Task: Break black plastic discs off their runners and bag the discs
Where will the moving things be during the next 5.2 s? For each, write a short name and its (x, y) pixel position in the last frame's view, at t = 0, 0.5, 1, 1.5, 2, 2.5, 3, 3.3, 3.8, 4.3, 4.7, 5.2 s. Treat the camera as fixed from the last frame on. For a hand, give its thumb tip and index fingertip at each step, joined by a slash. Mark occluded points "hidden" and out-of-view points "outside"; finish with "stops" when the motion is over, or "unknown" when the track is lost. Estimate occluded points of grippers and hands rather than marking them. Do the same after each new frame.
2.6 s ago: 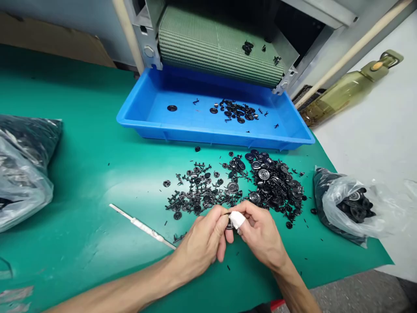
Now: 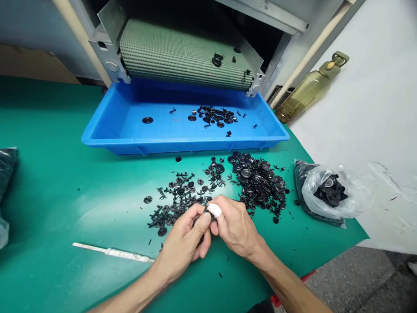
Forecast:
handful of black plastic discs: (208, 215) (206, 216) (202, 222) (202, 222) (206, 228) (209, 238) (205, 229) (204, 236) (207, 240) (206, 221) (201, 223) (201, 219)
black plastic disc: hidden hidden hidden (219, 205) (223, 217) (224, 233) (216, 217) hidden hidden hidden hidden hidden
black plastic disc: hidden hidden hidden hidden hidden hidden hidden (242, 206) (229, 224) (219, 219) (232, 216) (219, 217)
left hand: (212, 213)/(212, 230) (211, 211)/(215, 206) (210, 211)/(214, 222) (215, 211)/(214, 215) (223, 226)/(221, 227) (226, 232)/(224, 244) (210, 211)/(219, 214) (217, 218)/(221, 225) (222, 218)/(220, 231) (221, 217)/(220, 217) (218, 213)/(217, 226) (218, 212)/(213, 216)
right hand: (219, 212)/(210, 215) (231, 171)/(217, 169) (231, 169)/(218, 167) (228, 212)/(219, 203) (226, 224)/(222, 217) (235, 220)/(226, 224) (246, 205)/(234, 201) (245, 204)/(237, 199) (232, 231)/(219, 218) (226, 223)/(215, 216) (236, 222)/(225, 218) (238, 218)/(220, 213)

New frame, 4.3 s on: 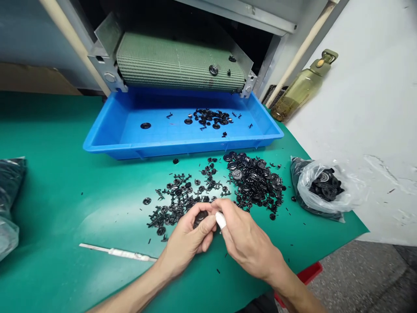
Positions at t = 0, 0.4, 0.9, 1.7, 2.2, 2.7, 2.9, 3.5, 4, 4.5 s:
handful of black plastic discs: (201, 220) (197, 222) (197, 218) (199, 238) (201, 229) (195, 234) (198, 235) (199, 231) (200, 232) (201, 224)
black plastic disc: (214, 217) (227, 214) (213, 215) hidden hidden hidden hidden hidden hidden hidden
black plastic disc: hidden hidden hidden hidden hidden hidden (238, 171) (225, 189) (216, 216) (215, 221)
left hand: (216, 215)/(215, 216) (213, 211)/(212, 224) (212, 210)/(209, 215) (210, 208)/(211, 221) (209, 208)/(213, 212) (209, 213)/(213, 213) (213, 214)/(219, 217) (212, 208)/(214, 212) (213, 211)/(213, 230) (215, 215)/(218, 215)
right hand: (220, 220)/(209, 214) (231, 220)/(220, 216) (231, 215)/(214, 211) (237, 202)/(221, 195) (226, 191)/(219, 192) (239, 169)/(230, 167) (244, 171)/(234, 165) (235, 191)/(227, 188) (225, 218)/(207, 212) (226, 209)/(210, 205)

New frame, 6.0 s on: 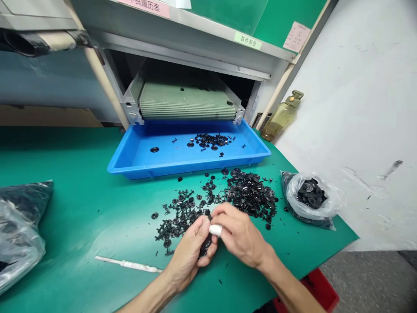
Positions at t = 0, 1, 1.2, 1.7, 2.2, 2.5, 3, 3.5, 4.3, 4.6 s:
handful of black plastic discs: (205, 243) (223, 240) (226, 248) (236, 251) (238, 251) (238, 253) (240, 251) (241, 256) (233, 250) (241, 254)
black plastic disc: (210, 218) (229, 229) hidden hidden hidden hidden hidden hidden hidden hidden
black plastic disc: hidden hidden hidden (260, 204) (248, 229) (254, 238) (257, 246) (252, 242) hidden hidden
black plastic disc: hidden hidden hidden hidden hidden hidden hidden hidden (256, 210) (250, 229)
left hand: (212, 218)/(212, 229) (230, 227)/(228, 232) (234, 224)/(237, 230) (249, 232)/(248, 232) (248, 229)/(245, 242) (248, 231)/(246, 245) (256, 240)/(253, 250) (252, 237)/(252, 248) (243, 226)/(242, 230) (249, 226)/(248, 238)
right hand: (223, 219)/(215, 225) (259, 211)/(248, 204) (259, 209)/(249, 206) (266, 208)/(257, 197) (254, 237)/(242, 227) (258, 244)/(251, 236) (264, 249)/(255, 246) (258, 241)/(247, 244) (268, 213)/(255, 206) (261, 230)/(251, 224)

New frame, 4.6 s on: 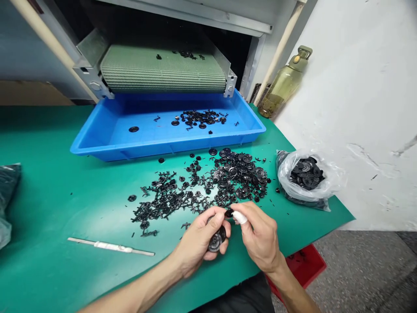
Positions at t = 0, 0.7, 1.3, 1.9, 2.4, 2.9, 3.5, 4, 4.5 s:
handful of black plastic discs: (216, 238) (215, 242) (213, 234) (207, 228) (207, 231) (208, 231) (217, 235) (215, 232) (209, 232)
black plastic disc: hidden hidden hidden hidden hidden (243, 192) (233, 212) (224, 215) (215, 225)
left hand: (227, 210)/(227, 221) (228, 215)/(226, 233) (224, 211)/(224, 224) (213, 202)/(217, 212) (217, 207)/(218, 217) (219, 211)/(223, 211) (228, 215)/(230, 220) (223, 213)/(224, 225) (218, 211)/(217, 213)
right hand: (241, 214)/(229, 208) (235, 224)/(225, 212) (247, 204)/(235, 198) (248, 190)/(237, 185) (250, 194)/(239, 192) (248, 196)/(239, 185) (244, 215)/(228, 204) (231, 200)/(222, 203) (232, 182)/(224, 182)

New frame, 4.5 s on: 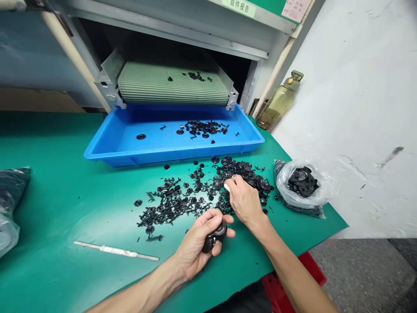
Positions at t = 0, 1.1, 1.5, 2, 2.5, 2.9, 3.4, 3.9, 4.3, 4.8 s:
handful of black plastic discs: (214, 236) (220, 231) (222, 230) (301, 187) (313, 180) (302, 178) stops
small stack of black plastic discs: hidden hidden hidden hidden hidden hidden (260, 188) (259, 190) (241, 221) (241, 225)
left hand: (223, 215)/(222, 218) (234, 219)/(231, 231) (237, 224)/(231, 228) (318, 191)/(318, 200) (318, 188)/(320, 179) (254, 179)/(259, 174) (251, 221)/(261, 217) (213, 219)/(229, 217) (240, 226)/(243, 223) (244, 217)/(243, 238)
right hand: (234, 188)/(227, 189) (240, 221)/(235, 219) (238, 219)/(229, 222) (259, 204)/(250, 195) (265, 200)/(258, 192) (264, 180)/(257, 176) (266, 192)/(258, 187) (266, 195)/(255, 191) (253, 224)/(240, 214) (248, 216)/(239, 218)

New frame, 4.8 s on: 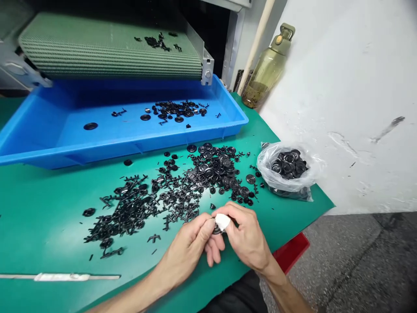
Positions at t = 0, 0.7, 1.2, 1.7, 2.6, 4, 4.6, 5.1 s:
small stack of black plastic discs: (217, 227) (215, 214) (207, 224) (202, 219) (204, 235) (205, 239) (203, 234) (204, 235)
black plastic disc: hidden hidden hidden hidden hidden hidden (248, 181) (223, 200)
left hand: (219, 219)/(219, 243) (215, 212)/(216, 225) (216, 218)/(219, 221) (214, 214)/(211, 218) (219, 220)/(218, 226) (216, 218)/(217, 242) (210, 210)/(207, 218) (213, 211)/(219, 216)
right hand: (227, 215)/(215, 218) (228, 210)/(211, 209) (228, 213)/(212, 210) (251, 194)/(242, 195) (224, 219)/(211, 215) (218, 222)/(206, 220) (254, 186)/(245, 181) (237, 201)/(222, 199)

